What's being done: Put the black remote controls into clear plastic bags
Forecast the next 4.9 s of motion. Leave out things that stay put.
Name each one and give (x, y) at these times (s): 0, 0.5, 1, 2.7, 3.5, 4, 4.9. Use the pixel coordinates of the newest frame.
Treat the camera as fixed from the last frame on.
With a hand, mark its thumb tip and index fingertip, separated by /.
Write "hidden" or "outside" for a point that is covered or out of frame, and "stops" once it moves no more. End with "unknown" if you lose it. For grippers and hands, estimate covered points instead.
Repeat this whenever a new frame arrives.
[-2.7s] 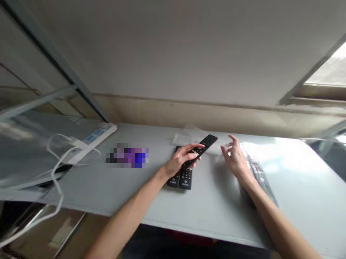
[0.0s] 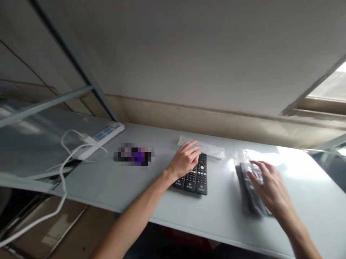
black remote control: (261, 181) (264, 183) (256, 155) (184, 139) (219, 163) (214, 178) (214, 181)
black remote control: (249, 189) (249, 189) (249, 189) (249, 189) (249, 189) (249, 189) (276, 176)
clear plastic bag: (258, 173) (260, 176) (246, 150) (204, 145) stops
clear plastic bag: (247, 183) (247, 183) (247, 183) (247, 183) (247, 183) (247, 183) (264, 173)
left hand: (198, 156)/(203, 155) (204, 169)/(209, 169) (210, 163)/(205, 141) (188, 138)/(190, 143) (206, 157)/(207, 164) (212, 186)/(220, 167) (211, 185)/(222, 172)
right hand: (249, 171)/(249, 161) (261, 188)/(262, 177) (256, 158)/(266, 145) (224, 151)/(227, 142) (223, 156)/(226, 165) (216, 167)/(219, 176) (271, 183)/(274, 176)

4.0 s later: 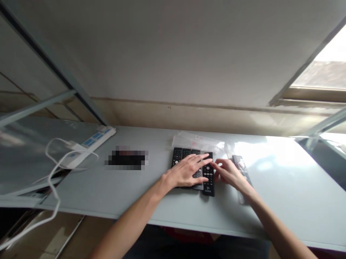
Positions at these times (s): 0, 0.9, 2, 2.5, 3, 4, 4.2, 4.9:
black remote control: (242, 173) (258, 166) (223, 161) (222, 160) (227, 157) (226, 158) (225, 158) (212, 141)
clear plastic bag: (197, 143) (197, 143) (167, 147) (172, 145) (193, 142) (197, 143) stops
clear plastic bag: (242, 173) (254, 164) (219, 163) (219, 162) (224, 160) (223, 161) (223, 160) (208, 141)
left hand: (207, 181)/(213, 162) (205, 181)/(215, 167) (171, 142)/(167, 138) (170, 134)/(168, 139) (194, 132)/(189, 147) (197, 140)/(200, 136) (200, 148)/(203, 139) (184, 135)/(190, 132)
right hand: (209, 162)/(213, 171) (261, 173)/(263, 165) (240, 140)/(240, 147) (241, 139)/(243, 147) (249, 138)/(248, 147) (248, 139)/(246, 146) (247, 138)/(245, 147) (235, 133)/(225, 136)

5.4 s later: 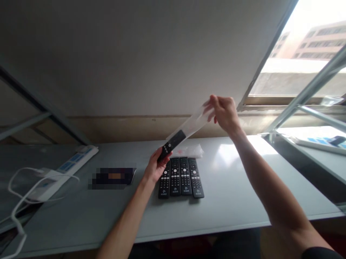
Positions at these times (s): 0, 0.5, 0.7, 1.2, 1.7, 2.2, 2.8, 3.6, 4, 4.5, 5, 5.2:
black remote control: (171, 145) (154, 143) (158, 144) (158, 147) (167, 146) (207, 172) (207, 179) stops
clear plastic bag: (190, 126) (184, 149) stops
left hand: (162, 148)/(162, 148) (155, 147)/(156, 142) (161, 147)/(160, 144) (162, 149)/(161, 145) (171, 151)/(169, 148) (179, 157)/(178, 167) (165, 151)/(166, 158) (165, 150)/(167, 139) stops
right hand: (209, 92)/(204, 107) (206, 136)/(201, 140) (203, 138)/(200, 139) (200, 145)/(197, 139) (193, 149)/(189, 149) (206, 160)/(212, 169) (210, 143)/(216, 158) (216, 151)/(210, 148) (216, 151)/(210, 149) (217, 153)/(213, 155) stops

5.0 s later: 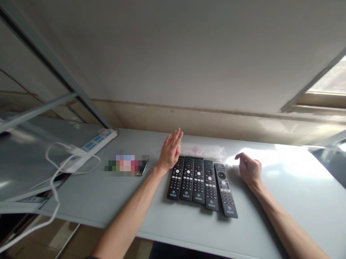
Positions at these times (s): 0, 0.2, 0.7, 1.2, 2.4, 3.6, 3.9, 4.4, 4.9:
clear plastic bag: (202, 152) (202, 152) (202, 152) (202, 152) (202, 152) (202, 152) (203, 156) (211, 149) (189, 151)
right hand: (242, 159)/(235, 161) (242, 161)/(235, 161) (239, 162)/(233, 163) (236, 160)/(230, 163) (231, 160)/(228, 165) (220, 160)/(215, 154) (224, 158)/(222, 159) (218, 165)/(216, 166) (201, 186)/(197, 174)

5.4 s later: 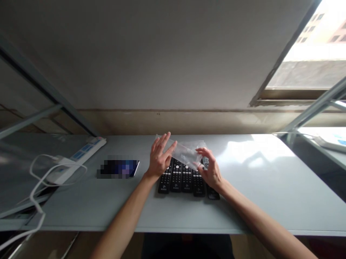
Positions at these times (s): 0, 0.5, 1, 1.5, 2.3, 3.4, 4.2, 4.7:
black remote control: (212, 189) (212, 189) (212, 189) (212, 189) (212, 189) (212, 189) (218, 172) (203, 158)
clear plastic bag: (181, 152) (185, 155) (180, 155) (179, 157) (172, 156) (168, 158) (163, 156) (161, 155)
left hand: (170, 152)/(178, 142) (172, 152)/(181, 141) (175, 153)/(184, 146) (181, 159)/(189, 153) (184, 158)/(183, 159) (184, 165)/(186, 164) (183, 162)/(186, 161) (180, 157)/(182, 156)
right hand: (196, 163)/(203, 149) (197, 161)/(190, 159) (197, 162)/(187, 157) (191, 165)/(187, 166) (196, 163)/(188, 159) (185, 173)/(178, 173) (228, 176)/(227, 171) (217, 145)/(215, 150)

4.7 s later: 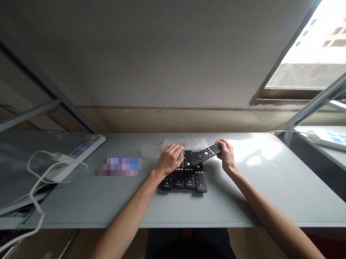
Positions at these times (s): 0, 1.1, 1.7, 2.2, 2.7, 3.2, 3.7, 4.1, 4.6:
black remote control: (205, 154) (193, 156) (192, 155) (169, 160) (184, 152) (185, 157) (184, 149) (212, 156) (232, 164)
clear plastic bag: (162, 152) (167, 149) (181, 153) (184, 159) (194, 150) (195, 150) (195, 136) (219, 148) (230, 154)
left hand: (181, 154)/(183, 153) (190, 161)/(194, 150) (186, 160)/(188, 148) (190, 161)/(189, 149) (178, 155)/(181, 149) (178, 154)/(182, 146) (178, 150)/(180, 140) (192, 164)/(196, 151) (176, 148)/(180, 146)
right hand: (218, 142)/(216, 147) (199, 157)/(204, 154) (208, 148)/(209, 155) (196, 167)/(191, 164) (209, 151)/(206, 152) (209, 151)/(207, 151) (207, 153)/(206, 145) (222, 142)/(222, 144) (221, 146)/(226, 144)

